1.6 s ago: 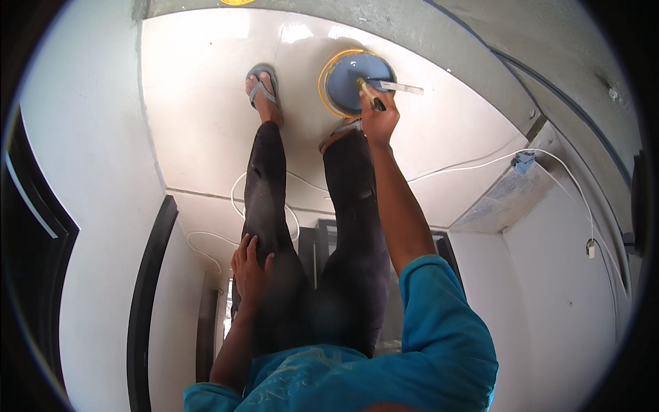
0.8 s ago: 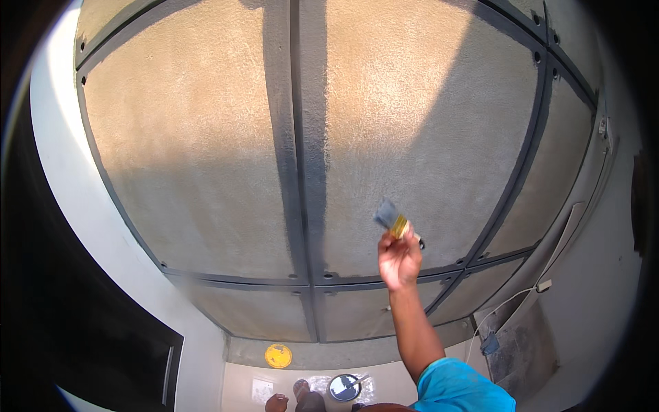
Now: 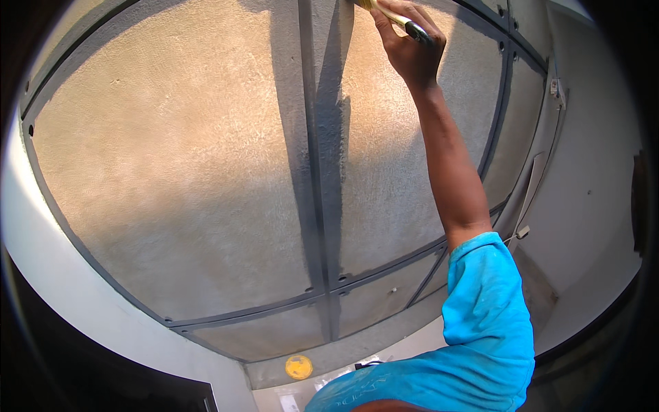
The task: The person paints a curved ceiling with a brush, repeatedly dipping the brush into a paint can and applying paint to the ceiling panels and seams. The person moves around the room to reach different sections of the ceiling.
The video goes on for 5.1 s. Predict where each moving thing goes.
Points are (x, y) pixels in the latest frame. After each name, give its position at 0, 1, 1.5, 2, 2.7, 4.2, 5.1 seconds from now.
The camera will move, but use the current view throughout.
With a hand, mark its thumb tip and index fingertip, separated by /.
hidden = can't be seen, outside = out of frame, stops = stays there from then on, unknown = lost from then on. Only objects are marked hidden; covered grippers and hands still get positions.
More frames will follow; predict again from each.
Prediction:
paintbrush with cream and black handle: (385, 12) hidden hidden (379, 8) hidden (434, 120) (407, 295)
right hand: (380, 10)/(385, 2) outside outside outside outside (446, 118)/(443, 119) (402, 295)/(403, 289)

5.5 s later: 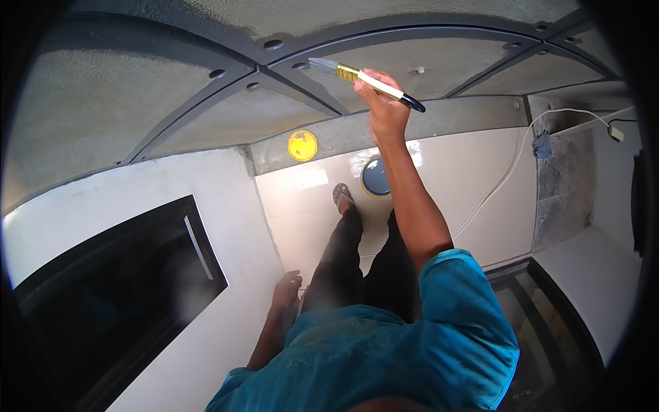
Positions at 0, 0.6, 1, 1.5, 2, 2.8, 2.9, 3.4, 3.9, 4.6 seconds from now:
paintbrush with cream and black handle: (369, 81) (362, 49) (382, 82) (376, 52) (507, 69) (374, 68) (434, 50) (534, 58) (520, 55) (563, 83)
left hand: (300, 281)/(296, 275) (273, 273)/(273, 271) (270, 268)/(270, 262) (263, 263)/(267, 262) (276, 262)/(278, 255) (266, 270)/(268, 264) (267, 269)/(270, 262) (301, 267)/(305, 258) (339, 284)/(329, 278) (340, 284)/(335, 279)
right hand: (354, 84)/(361, 71) (352, 54)/(361, 42) (380, 82)/(392, 76) (359, 50)/(375, 47) (504, 59)/(511, 59) (351, 74)/(362, 62) (423, 49)/(429, 40) (532, 54)/(534, 49) (513, 52)/(530, 54) (562, 73)/(564, 73)

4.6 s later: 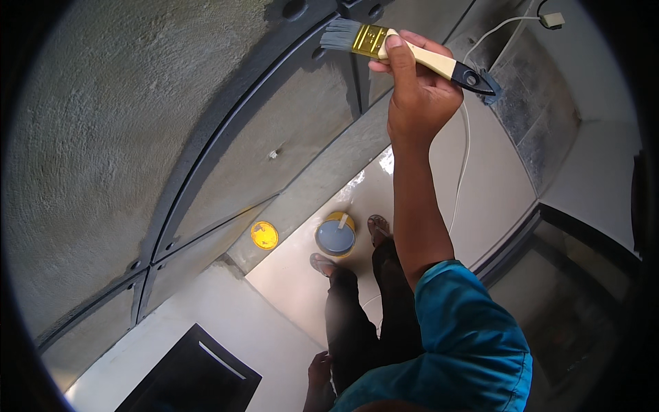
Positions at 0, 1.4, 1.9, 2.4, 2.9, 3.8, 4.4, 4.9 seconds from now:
paintbrush with cream and black handle: (406, 50) (256, 150) (175, 264) (178, 244) (280, 226) (324, 232) (338, 231) (285, 206)
left hand: (329, 358)/(326, 353) (368, 363)/(364, 368) (376, 368)/(378, 373) (381, 363)/(386, 369) (364, 316)/(368, 318) (287, 260)/(288, 256) (294, 256)/(298, 255) (296, 274)/(296, 272)
right hand: (389, 36)/(399, 27) (245, 154)/(237, 148) (179, 269)/(170, 276) (182, 252)/(176, 239) (277, 232)/(280, 220) (325, 235)/(322, 232) (342, 235)/(338, 231) (288, 207)/(281, 200)

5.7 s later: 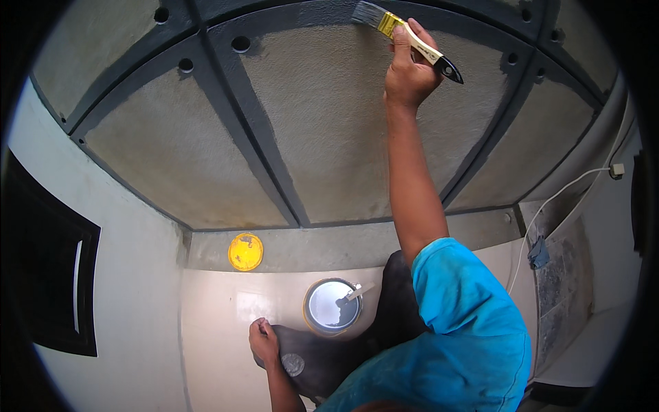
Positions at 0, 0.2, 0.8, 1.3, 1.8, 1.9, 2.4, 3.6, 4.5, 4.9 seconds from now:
paintbrush with cream and black handle: (406, 35) (338, 44) (310, 32) (382, 27) (512, 67) (508, 76) (444, 38) (533, 71) (524, 89) (521, 95)
right hand: (396, 29)/(404, 23) (326, 35)/(331, 20) (291, 29)/(303, 19) (371, 21)/(380, 17) (506, 59)/(509, 59) (509, 65)/(511, 69) (438, 30)/(438, 31) (532, 65)/(531, 63) (528, 88)/(525, 88) (526, 95)/(523, 93)

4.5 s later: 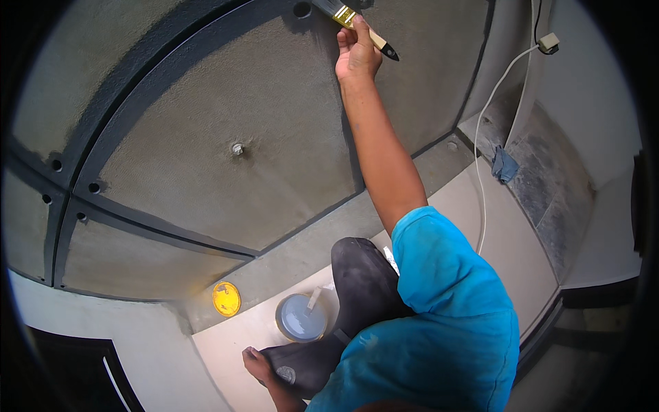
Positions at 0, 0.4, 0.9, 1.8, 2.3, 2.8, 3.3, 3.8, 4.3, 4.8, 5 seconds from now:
paintbrush with cream and black handle: (355, 24) (355, 32) (363, 68) (288, 295) (293, 300) (296, 303) (291, 263) (393, 80) (368, 88) (364, 113) (371, 144)
left hand: (252, 352)/(251, 352) (252, 351)/(251, 351) (252, 349)/(251, 349) (236, 335)/(236, 330) (236, 357)/(233, 353) (243, 348)/(241, 343) (257, 349)/(253, 341) (289, 330)/(288, 326) (376, 295)/(371, 291) (372, 293)/(370, 286) (376, 296)/(374, 289)
right hand: (357, 20)/(359, 21) (358, 29)/(360, 28) (367, 62)/(367, 61) (288, 301)/(288, 293) (293, 306)/(291, 299) (294, 311)/(297, 305) (289, 253)/(289, 260) (396, 84)/(386, 71) (360, 98)/(355, 89) (359, 113)/(352, 112) (369, 142)/(359, 141)

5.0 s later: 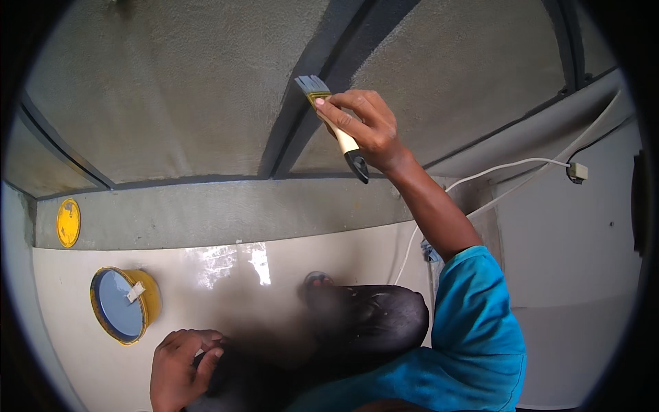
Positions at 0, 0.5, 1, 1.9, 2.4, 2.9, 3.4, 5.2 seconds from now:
paintbrush with cream and black handle: (332, 118) hidden outside (331, 115) (305, 141) (317, 132) (329, 127) (278, 180)
left hand: (217, 352)/(216, 342) (219, 331)/(215, 320) (225, 334)/(222, 322) (229, 367)/(220, 353) (227, 363)/(224, 347) stops

